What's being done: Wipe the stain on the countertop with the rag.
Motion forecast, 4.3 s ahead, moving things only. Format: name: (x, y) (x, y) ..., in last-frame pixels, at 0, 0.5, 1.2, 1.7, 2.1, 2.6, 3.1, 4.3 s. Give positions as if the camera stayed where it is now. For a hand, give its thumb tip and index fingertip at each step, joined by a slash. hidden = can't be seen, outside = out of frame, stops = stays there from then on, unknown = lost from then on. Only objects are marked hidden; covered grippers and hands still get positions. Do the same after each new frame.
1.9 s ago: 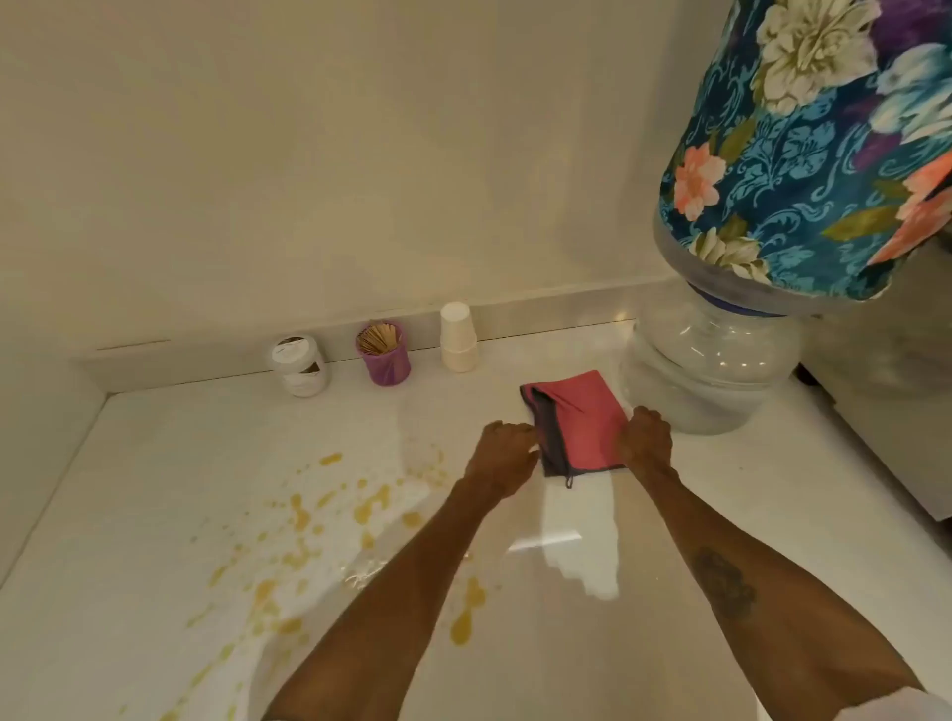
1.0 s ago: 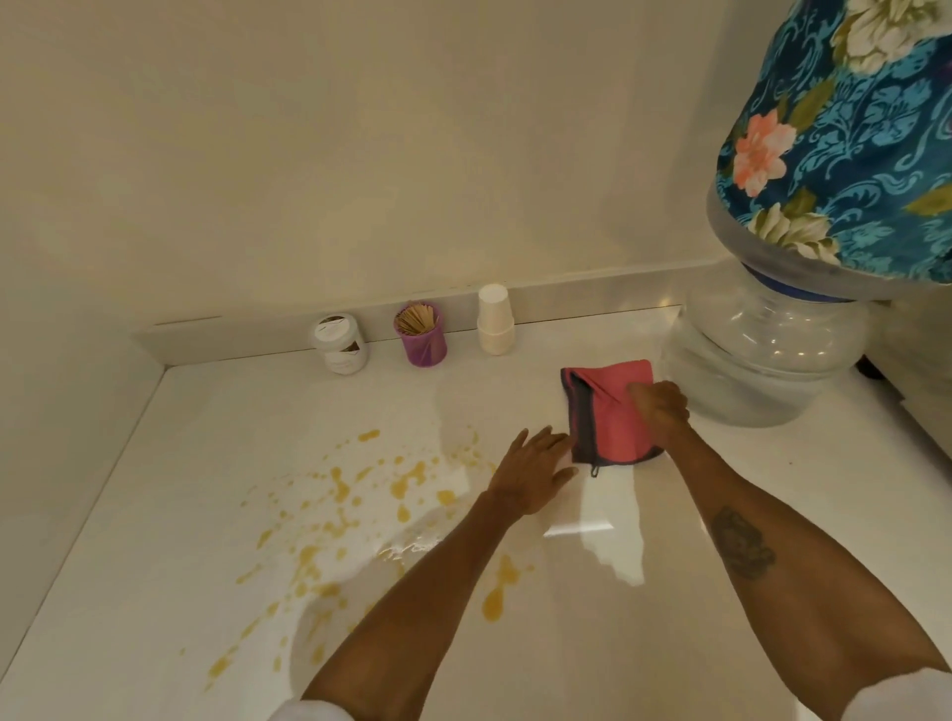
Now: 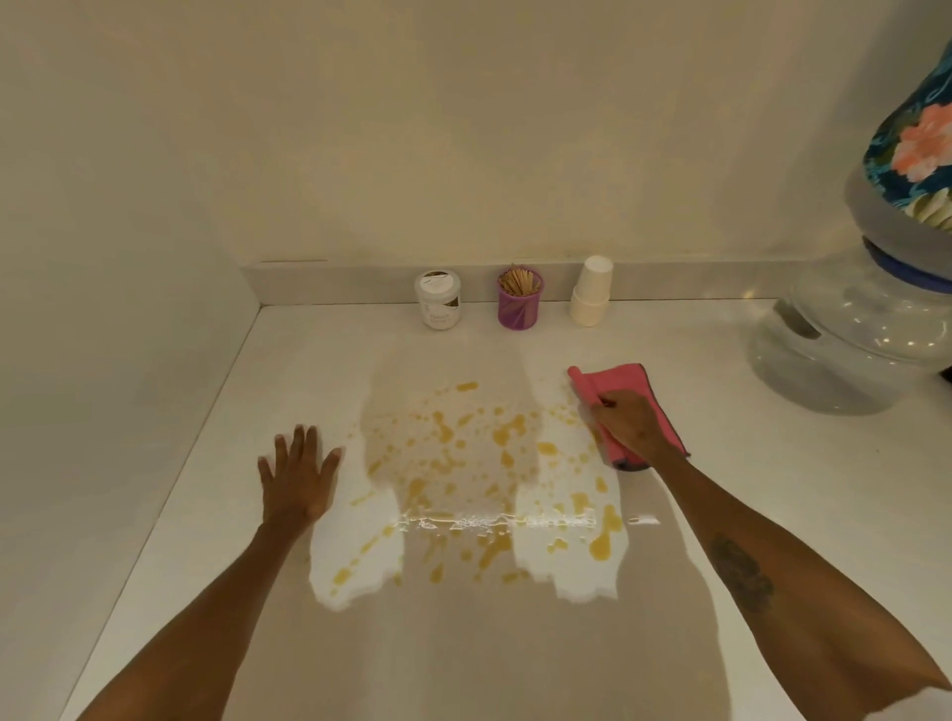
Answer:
pink rag with dark gray trim: (628, 415) (602, 418) (557, 415) (454, 416) (466, 393) (460, 442) (400, 425) (352, 595)
left hand: (336, 454)/(312, 430) (332, 446)/(329, 416) (324, 447)/(318, 418) stops
right hand: (588, 402)/(605, 423) (583, 397)/(592, 377) (527, 408)/(527, 378) (415, 420)/(418, 388) (424, 392)/(431, 367) (421, 443)/(411, 411) (352, 436)/(343, 406) (288, 621)/(280, 575)

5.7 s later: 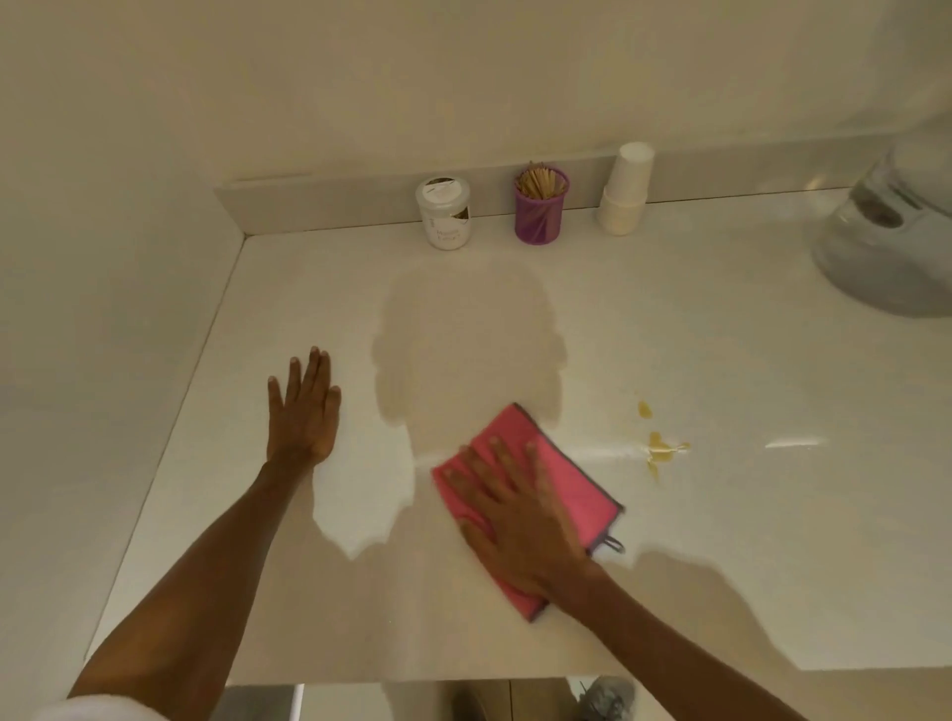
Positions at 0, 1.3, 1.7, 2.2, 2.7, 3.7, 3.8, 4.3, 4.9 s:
pink rag with dark gray trim: (527, 508) (534, 431) (575, 537) (623, 453) (594, 536) (644, 487) (732, 430) (669, 286) (465, 309)
right hand: (467, 507)/(456, 460) (476, 437)/(478, 399) (542, 509)/(538, 466) (575, 440)/(582, 404) (561, 505)/(559, 461) (602, 468)/(595, 425) (672, 415)/(672, 376) (616, 267)/(638, 244) (415, 302)/(423, 273)

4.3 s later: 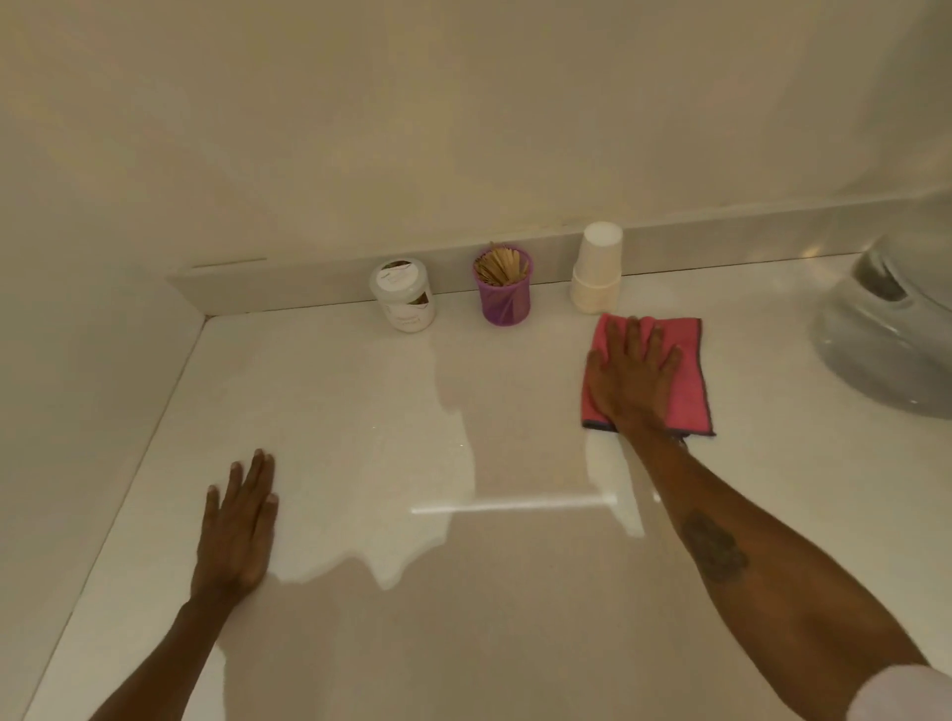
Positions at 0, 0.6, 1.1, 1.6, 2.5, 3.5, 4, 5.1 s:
pink rag with dark gray trim: (649, 376) (424, 403) (355, 537) (352, 694) (736, 711) (869, 671) (704, 467) (471, 474)
right hand: (589, 354)/(614, 327) (367, 398)/(380, 363) (291, 539)/(299, 487) (290, 689)/(307, 618) (675, 636)/(718, 591) (784, 607)/(813, 552) (624, 443)/(649, 398) (408, 495)/(412, 473)

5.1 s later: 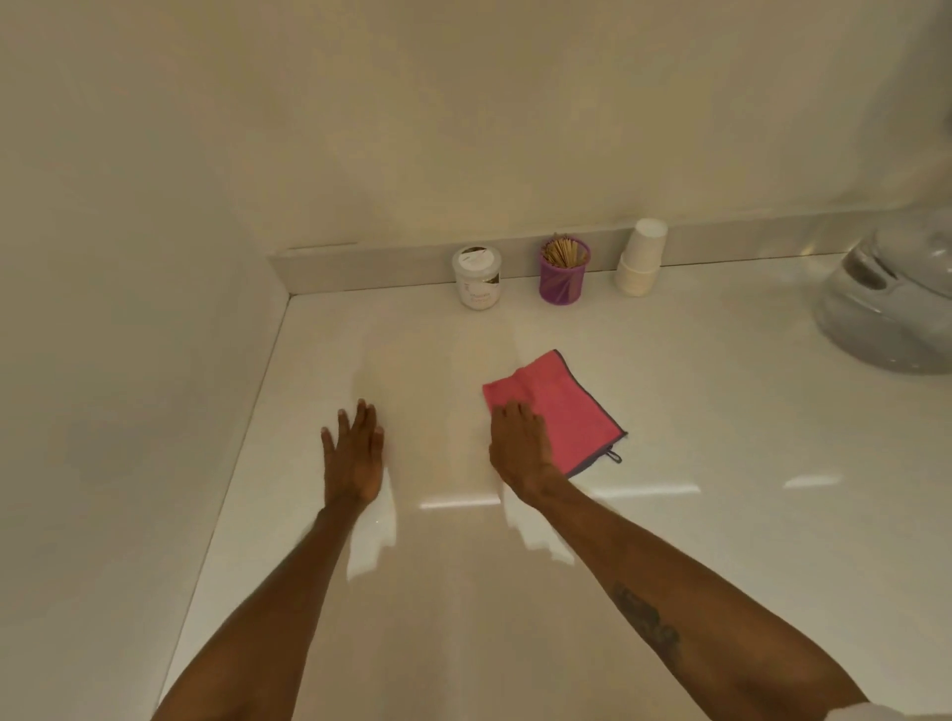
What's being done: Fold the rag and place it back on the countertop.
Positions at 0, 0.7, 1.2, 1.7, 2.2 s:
pink rag with dark gray trim: (555, 415) (487, 393) (551, 406) (734, 369) (802, 357)
left hand: (373, 430)/(365, 408) (435, 392)/(460, 394) (514, 386)/(526, 393) (699, 332)/(721, 345) (763, 303)/(746, 312)
right hand: (503, 433)/(502, 416) (514, 362)/(498, 347) (602, 388)/(580, 368) (782, 352)/(764, 329) (836, 333)/(832, 316)

